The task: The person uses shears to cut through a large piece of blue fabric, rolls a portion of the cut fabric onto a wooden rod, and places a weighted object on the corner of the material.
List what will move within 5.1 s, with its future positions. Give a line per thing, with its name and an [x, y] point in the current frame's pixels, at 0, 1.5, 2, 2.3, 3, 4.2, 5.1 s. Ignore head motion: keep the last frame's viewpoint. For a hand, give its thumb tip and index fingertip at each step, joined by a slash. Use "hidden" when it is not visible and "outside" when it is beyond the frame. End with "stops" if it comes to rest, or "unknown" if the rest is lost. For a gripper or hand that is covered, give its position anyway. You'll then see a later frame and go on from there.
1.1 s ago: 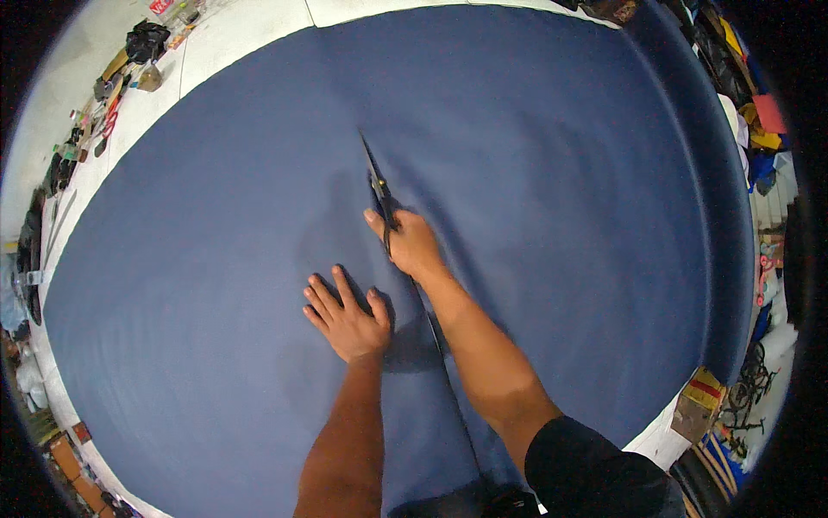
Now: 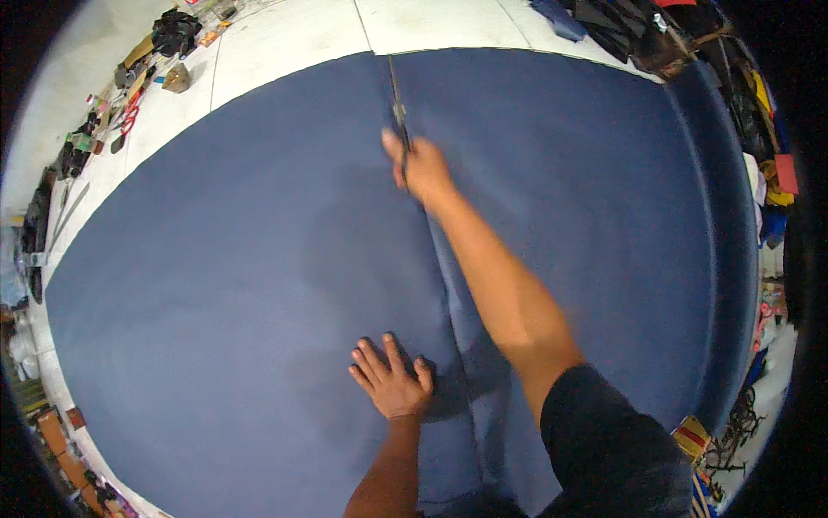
black-handled metal shears: [400, 119] outside outside outside outside outside hidden
blue fabric attached to a roll: [582, 240] [582, 240] [582, 240] [582, 240] [693, 429] hidden hidden
left hand: [417, 360]/[385, 336] outside outside outside outside unknown
right hand: [383, 137]/[400, 169] outside outside [507, 517]/[518, 510] [645, 513]/[630, 503] unknown

